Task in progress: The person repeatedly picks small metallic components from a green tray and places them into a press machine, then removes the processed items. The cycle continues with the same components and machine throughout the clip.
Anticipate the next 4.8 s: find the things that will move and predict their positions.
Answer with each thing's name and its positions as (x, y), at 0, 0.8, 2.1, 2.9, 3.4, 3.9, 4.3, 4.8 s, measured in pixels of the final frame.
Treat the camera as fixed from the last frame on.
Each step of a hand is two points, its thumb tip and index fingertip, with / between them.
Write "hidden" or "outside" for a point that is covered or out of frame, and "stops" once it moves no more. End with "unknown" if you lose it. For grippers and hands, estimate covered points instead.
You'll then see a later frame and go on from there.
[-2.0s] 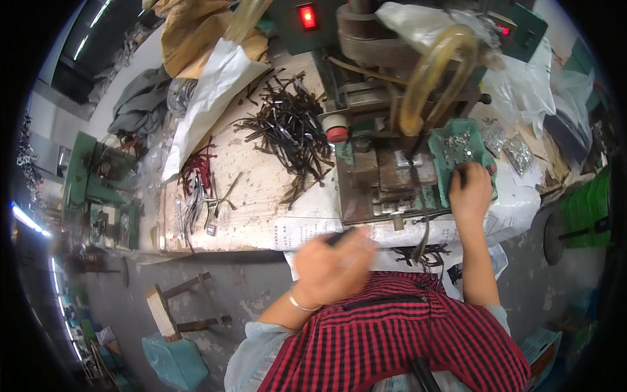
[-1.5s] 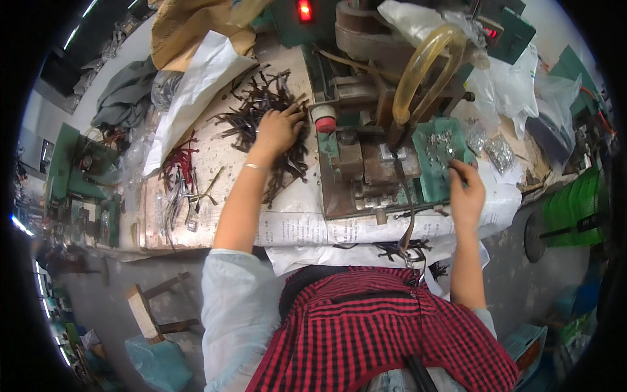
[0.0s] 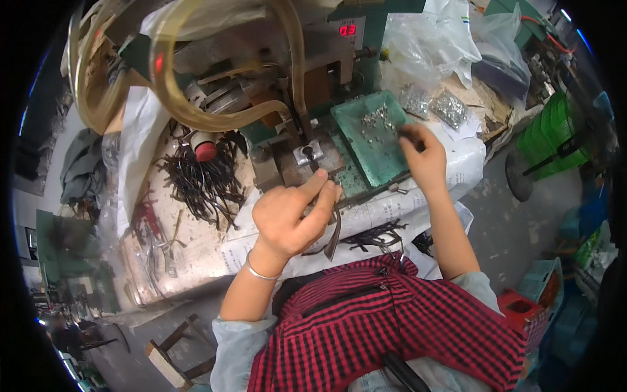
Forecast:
dark brown strap: (333, 205) (347, 194) hidden hidden hidden hidden hidden hidden
dark brown strap: hidden hidden (329, 214) (329, 201) (329, 201) (329, 201) (329, 201) hidden
dark brown strap: hidden hidden hidden hidden (211, 188) (218, 181) (261, 232) (329, 206)
small silver metal piece: hidden hidden hidden (391, 139) (415, 149) (313, 123) (311, 124) hidden
left hand: (334, 189)/(332, 187) (223, 221)/(224, 210) (326, 194)/(329, 189) (212, 216)/(210, 210) (215, 199)/(212, 195) (229, 194)/(226, 191) (247, 198)/(267, 197) (314, 179)/(338, 186)
right hand: (400, 142)/(401, 129) (393, 140)/(392, 133) (357, 143)/(358, 99) (390, 141)/(391, 137) (418, 156)/(417, 150) (323, 141)/(326, 122) (310, 156)/(322, 115) (394, 138)/(389, 125)

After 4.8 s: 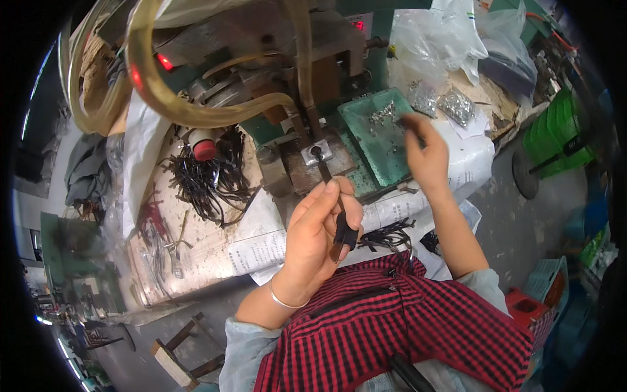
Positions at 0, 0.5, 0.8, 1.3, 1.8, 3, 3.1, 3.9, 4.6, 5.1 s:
dark brown strap: hidden hidden hidden (227, 214) (221, 201) (332, 190) (334, 189) (340, 201) stops
small silver metal piece: hidden hidden (393, 126) (421, 155) (324, 125) hidden hidden hidden hidden hidden
small silver metal piece: hidden hidden hidden hidden hidden hidden hidden (398, 122) (346, 136) (322, 120)
left hand: (323, 179)/(348, 187) (334, 221)/(345, 222) (226, 215)/(225, 211) (222, 218)/(224, 212) (206, 205)/(211, 193) (350, 210)/(348, 205) (352, 207)/(350, 202) (204, 219)/(204, 208) (205, 171)/(206, 174) (237, 191)/(226, 188)
right hand: (403, 137)/(398, 123) (392, 154)/(397, 151) (395, 139)/(395, 131) (424, 162)/(423, 156) (330, 146)/(335, 131) (371, 122)/(367, 91) (393, 113)/(394, 89) (407, 134)/(402, 123) (361, 145)/(360, 134) (320, 150)/(332, 114)

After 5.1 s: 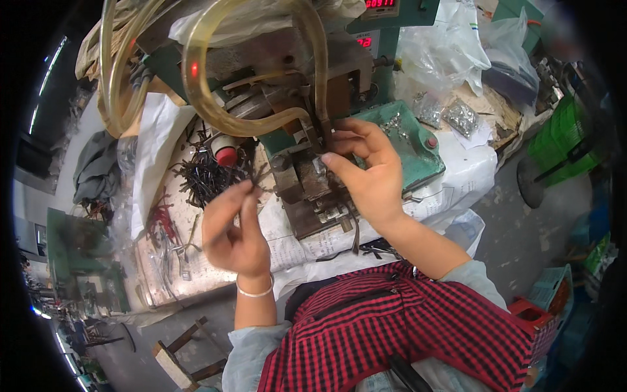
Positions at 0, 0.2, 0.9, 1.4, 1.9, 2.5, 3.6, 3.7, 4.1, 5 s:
dark brown strap: (251, 188) (324, 201) (350, 203) (347, 204) (347, 204) hidden hidden hidden hidden hidden
dark brown strap: hidden hidden hidden hidden (232, 180) (294, 205) (353, 206) (353, 206) (353, 206) hidden
dark brown strap: hidden hidden hidden hidden hidden hidden hidden hidden (229, 196) (335, 202)
small silver metal piece: hidden hidden hidden (395, 144) (361, 150) (335, 131) hidden hidden hidden hidden
small silver metal piece: hidden hidden hidden hidden hidden hidden hidden (411, 147) (416, 162) hidden
left hand: (251, 195)/(241, 192) (327, 212)/(322, 212) (341, 225)/(343, 214) (247, 178)/(241, 169) (223, 175)/(226, 171) (314, 212)/(307, 211) (217, 210)/(215, 200) (243, 195)/(243, 183) (218, 183)/(205, 172) (333, 203)/(334, 195)
right hand: (330, 159)/(341, 125) (335, 179)/(339, 129) (401, 164)/(403, 159) (403, 152)/(403, 145) (376, 159)/(373, 150) (334, 177)/(340, 128) (412, 152)/(415, 148) (413, 153)/(413, 147) (417, 168)/(415, 160) (355, 162)/(355, 118)

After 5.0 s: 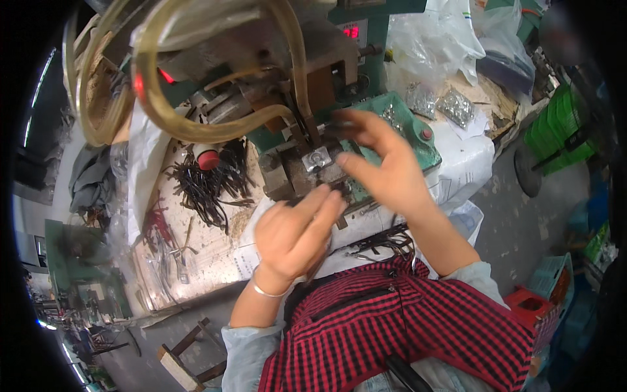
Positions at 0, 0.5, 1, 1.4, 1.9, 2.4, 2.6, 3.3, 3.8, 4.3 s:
dark brown strap: (325, 201) (343, 210) (340, 201) (340, 201) (340, 201) hidden hidden hidden hidden hidden
dark brown strap: hidden hidden hidden hidden (236, 187) (321, 204) (344, 206) stops
small silver metal piece: hidden hidden (392, 137) (422, 155) (321, 129) hidden hidden hidden hidden hidden
small silver metal piece: hidden hidden hidden hidden hidden hidden hidden (399, 131) (416, 150) (321, 129)
left hand: (324, 201)/(325, 193) (340, 191)/(343, 184) (212, 172)/(209, 169) (230, 191)/(223, 193) (238, 182)/(238, 184) (333, 213)/(323, 212) (348, 195)/(342, 195) (245, 217)/(239, 210) (225, 189)/(228, 182) (223, 188)/(229, 191)
right hand: (346, 157)/(345, 113) (395, 149)/(398, 143) (396, 142)/(396, 137) (424, 160)/(423, 153) (327, 149)/(335, 118) (328, 177)/(329, 121) (394, 121)/(397, 93) (394, 142)/(397, 138) (417, 154)/(419, 147) (330, 145)/(332, 128)

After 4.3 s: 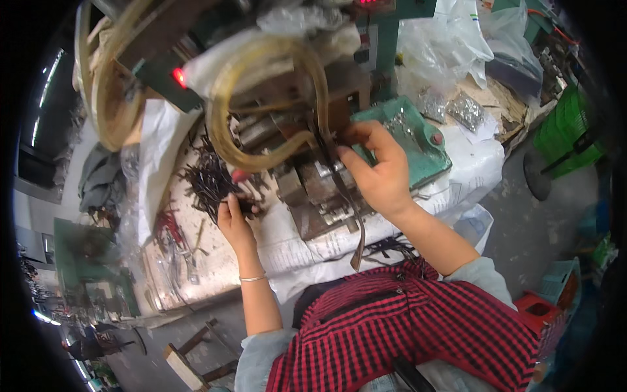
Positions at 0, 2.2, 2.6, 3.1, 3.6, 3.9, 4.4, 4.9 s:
dark brown strap: (243, 204) (356, 208) (356, 208) hidden hidden hidden hidden hidden
dark brown strap: hidden (223, 184) (244, 196) (353, 215) (355, 213) (355, 208) stops
small silver metal piece: hidden (411, 158) (335, 134) hidden hidden hidden hidden hidden
small silver metal piece: hidden hidden hidden hidden hidden hidden (420, 151) (337, 133)
left hand: (235, 192)/(241, 195) (225, 184)/(224, 177) (247, 193)/(244, 184) (356, 220)/(354, 210) (359, 213)/(359, 204) (311, 254)/(313, 246) (242, 182)/(233, 188) (252, 181)/(249, 184)
right hand: (343, 151)/(345, 134) (418, 166)/(416, 158) (340, 151)/(346, 126) (354, 174)/(350, 123) (412, 158)/(413, 148) (415, 151)/(416, 145) (425, 156)/(424, 151) (353, 149)/(352, 129)

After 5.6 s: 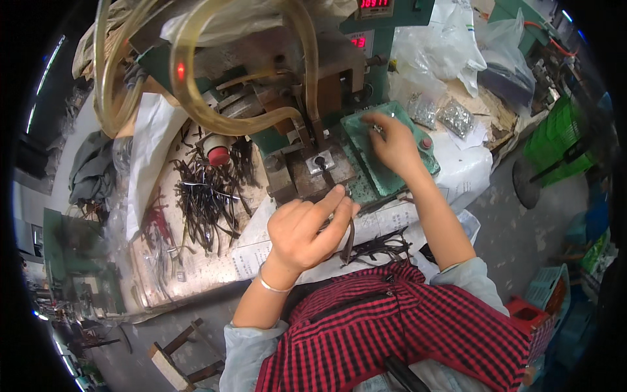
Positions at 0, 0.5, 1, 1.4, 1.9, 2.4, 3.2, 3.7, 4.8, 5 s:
dark brown strap: hidden hidden hidden hidden (242, 192) (318, 204) (345, 210) (345, 210) hidden hidden
dark brown strap: hidden hidden hidden hidden hidden hidden hidden (223, 206) (303, 207) (342, 209)
small silver metal piece: hidden hidden (398, 142) (417, 160) (327, 137) hidden hidden hidden hidden hidden
small silver metal piece: hidden hidden hidden hidden hidden hidden (388, 142) (403, 147) (326, 131) hidden
left hand: (347, 207)/(346, 204) (348, 202)/(348, 200) (225, 212)/(223, 207) (240, 195)/(234, 198) (240, 181)/(242, 186) (328, 211)/(324, 207) (288, 239)/(284, 235) (226, 201)/(219, 201) (309, 213)/(304, 211) (342, 201)/(342, 199)
right hand: (374, 133)/(364, 120) (395, 157)/(396, 152) (399, 150)/(400, 143) (418, 165)/(418, 159) (337, 152)/(341, 130) (339, 178)/(339, 127) (389, 147)/(390, 143) (408, 155)/(406, 146) (336, 176)/(339, 126) (381, 135)/(385, 102)

